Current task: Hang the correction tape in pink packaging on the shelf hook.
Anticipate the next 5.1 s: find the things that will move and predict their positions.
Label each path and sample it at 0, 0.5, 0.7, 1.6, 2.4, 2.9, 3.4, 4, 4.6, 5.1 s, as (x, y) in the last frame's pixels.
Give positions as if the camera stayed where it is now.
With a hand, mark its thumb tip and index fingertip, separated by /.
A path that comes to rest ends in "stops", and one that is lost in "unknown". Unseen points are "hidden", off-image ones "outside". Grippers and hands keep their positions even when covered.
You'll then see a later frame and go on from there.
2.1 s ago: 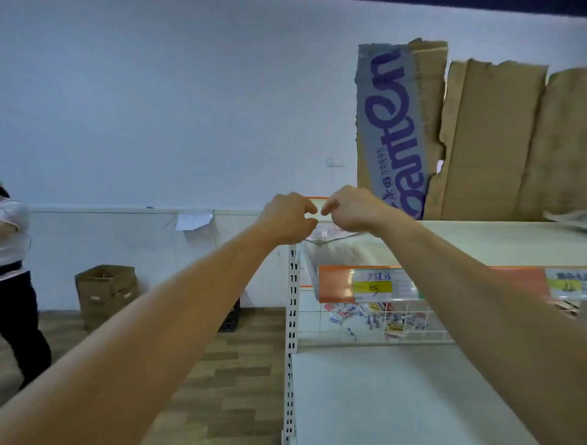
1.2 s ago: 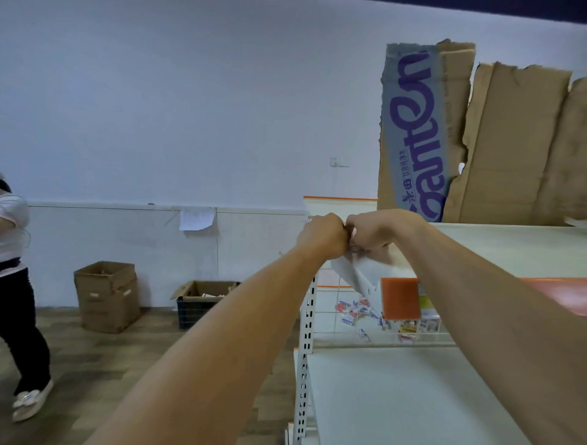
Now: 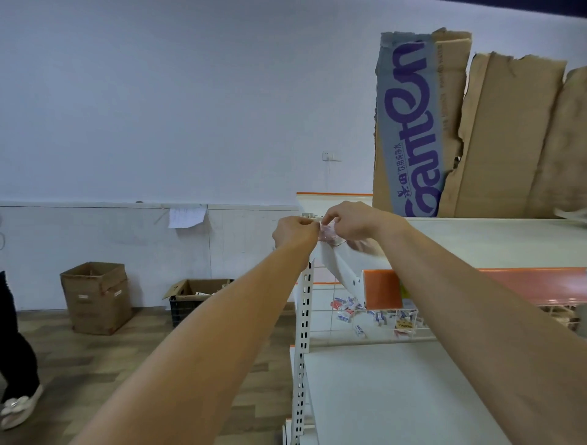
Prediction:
pink panda correction tape pack: (328, 233) (285, 242) (258, 239) (184, 304) (200, 267) (216, 242) (259, 227) (289, 218) (336, 220) (373, 220)
left hand: (314, 226)/(315, 222) (279, 235)/(268, 239) (254, 252)/(253, 247) (175, 324)/(178, 314) (189, 286)/(197, 275) (209, 252)/(213, 250) (251, 237)/(254, 236) (282, 223)/(282, 222) (329, 223)/(330, 223) (367, 222)/(368, 221)
right hand: (333, 226)/(320, 224) (288, 232)/(278, 227) (268, 234)/(256, 227) (207, 285)/(205, 283) (213, 261)/(210, 259) (228, 239)/(225, 238) (268, 224)/(266, 222) (297, 218)/(296, 216) (345, 219)/(343, 217) (380, 219)/(378, 217)

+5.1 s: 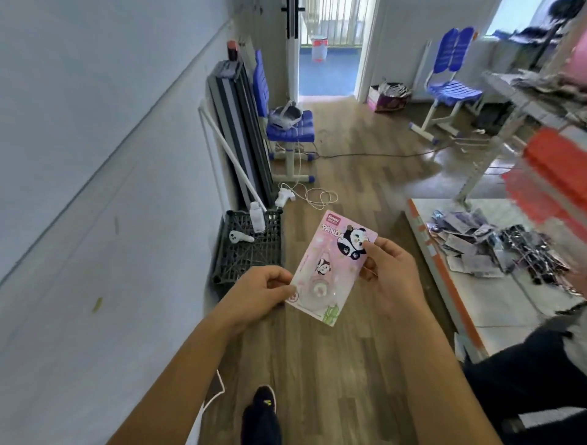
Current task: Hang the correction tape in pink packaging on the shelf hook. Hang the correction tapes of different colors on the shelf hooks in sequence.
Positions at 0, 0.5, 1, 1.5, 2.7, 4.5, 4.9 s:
pink panda correction tape pack: (330, 267) (369, 178) (465, 116) (535, 91) outside outside outside
left hand: (295, 290)/(301, 289) (342, 191)/(344, 192) (435, 132)/(437, 132) (505, 107)/(504, 107) outside outside outside
right hand: (364, 244)/(359, 244) (405, 168)/(396, 167) (500, 109)/(494, 106) (577, 87)/(570, 83) outside unknown

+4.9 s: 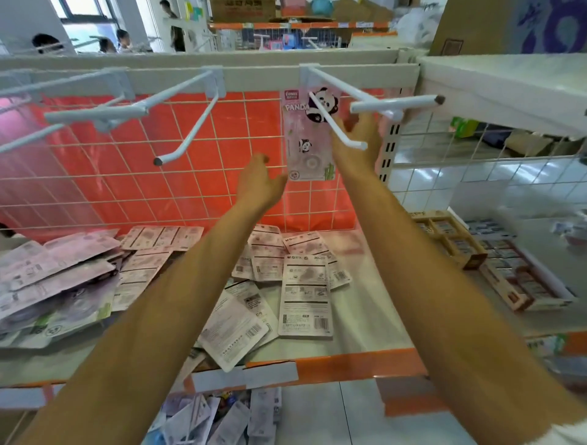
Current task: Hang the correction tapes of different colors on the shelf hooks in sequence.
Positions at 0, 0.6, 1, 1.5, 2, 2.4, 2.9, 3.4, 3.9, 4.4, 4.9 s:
pink 30m correction tape pack: (305, 295) (301, 295) (311, 284) (300, 283) (241, 254) (178, 232) (151, 222) (192, 194) (222, 144) (214, 138) (214, 138)
gray correction tape pack: (231, 330) (231, 330) (231, 330) (231, 330) (231, 330) (231, 330) (231, 330) (231, 330) (231, 330) (231, 330) (189, 300)
left hand: (288, 172)/(269, 161) (277, 287)/(285, 271) (304, 300)/(310, 272) (304, 313)/(282, 274) (259, 298)/(244, 258) (231, 281)/(201, 236) (201, 278)/(178, 222) (222, 249)/(203, 207) (237, 177)/(226, 165) (215, 225)/(198, 203) (189, 289)/(197, 266)
right hand: (331, 115)/(335, 116) (302, 281)/(317, 270) (316, 269)/(307, 263) (316, 263)/(306, 257) (270, 229)/(258, 234) (231, 213)/(211, 208) (210, 200)/(192, 203) (227, 175)/(217, 183) (242, 129)/(234, 137) (250, 182)/(253, 179) (176, 319)/(217, 278)

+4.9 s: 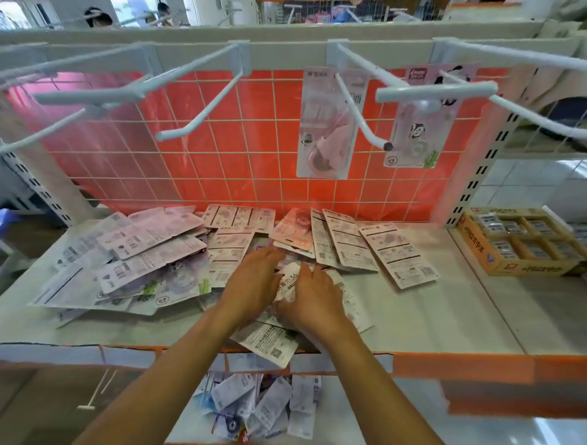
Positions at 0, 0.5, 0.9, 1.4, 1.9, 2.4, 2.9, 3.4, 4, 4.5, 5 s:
gray correction tape pack: (289, 284) (286, 278) (303, 245) (271, 241) (154, 219) (116, 202) (189, 183) (239, 124) (240, 118) stops
blue correction tape pack: (226, 255) (226, 255) (226, 255) (226, 255) (226, 255) (226, 255) (226, 255) (226, 255) (226, 255) (223, 258) (245, 241)
left hand: (278, 272)/(284, 250) (276, 279)/(288, 259) (301, 281)/(295, 251) (281, 286)/(285, 264) (235, 279)/(229, 252) (193, 270)/(197, 235) (223, 246)/(217, 222) (248, 155)/(247, 155) (226, 235)/(225, 216) (207, 263)/(215, 249) (202, 274)/(210, 245)
right hand: (270, 300)/(303, 263) (294, 295)/(299, 289) (328, 226)/(315, 226) (309, 224)/(294, 214) (236, 199)/(212, 193) (214, 180)/(191, 186) (231, 161)/(223, 175) (261, 110)/(261, 115) (256, 234)/(254, 214) (230, 276)/(225, 257) (265, 234)/(252, 228)

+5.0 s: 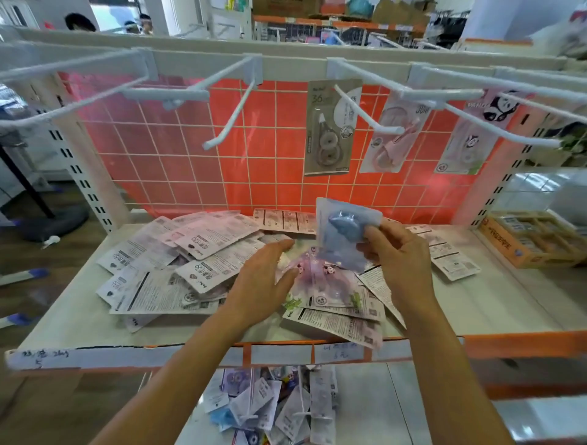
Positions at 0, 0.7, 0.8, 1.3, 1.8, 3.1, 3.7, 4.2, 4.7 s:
blue correction tape pack: (345, 235) (303, 228) (290, 227) (260, 265) (230, 265) (239, 182) (256, 133) stops
peach correction tape pack: (218, 266) (218, 266) (218, 266) (218, 266) (218, 266) (218, 266) (218, 266) (235, 259) (235, 250)
left hand: (297, 267)/(293, 242) (261, 251)/(268, 240) (246, 239)/(253, 230) (250, 227)/(254, 224) (213, 242)/(215, 216) (216, 235)/(227, 220) (231, 172)/(232, 168) (233, 289)/(224, 264) (230, 245)/(232, 237)
right hand: (366, 227)/(361, 221) (347, 231)/(341, 231) (346, 232)/(349, 222) (264, 224)/(259, 212) (247, 212)/(237, 208) (251, 130)/(245, 124) (267, 93)/(265, 101) (258, 260)/(247, 228) (249, 245)/(238, 248)

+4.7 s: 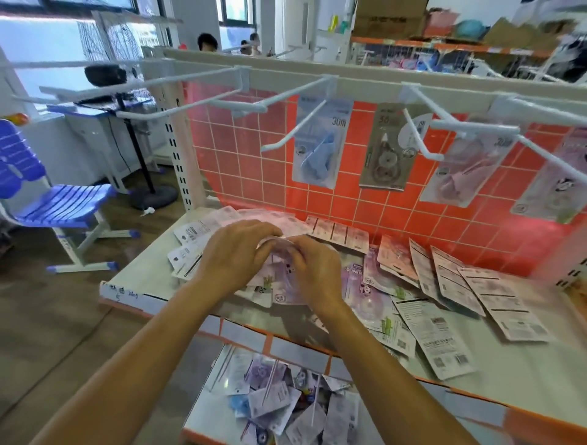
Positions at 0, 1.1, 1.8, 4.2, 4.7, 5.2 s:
peach correction tape pack: (278, 246) (273, 204) (146, 191) (237, 128) stops
gray correction tape pack: (262, 229) (262, 229) (262, 229) (262, 229) (251, 233) (249, 224)
left hand: (274, 240)/(278, 233) (289, 255)/(297, 242) (203, 251)/(213, 230) (236, 171)/(239, 169) (240, 246)/(250, 226) (239, 240)/(247, 204)
right hand: (291, 244)/(281, 245) (329, 201)/(317, 205) (233, 178)/(224, 180) (257, 115)/(255, 131) (239, 243)/(251, 247) (268, 205)/(267, 208)

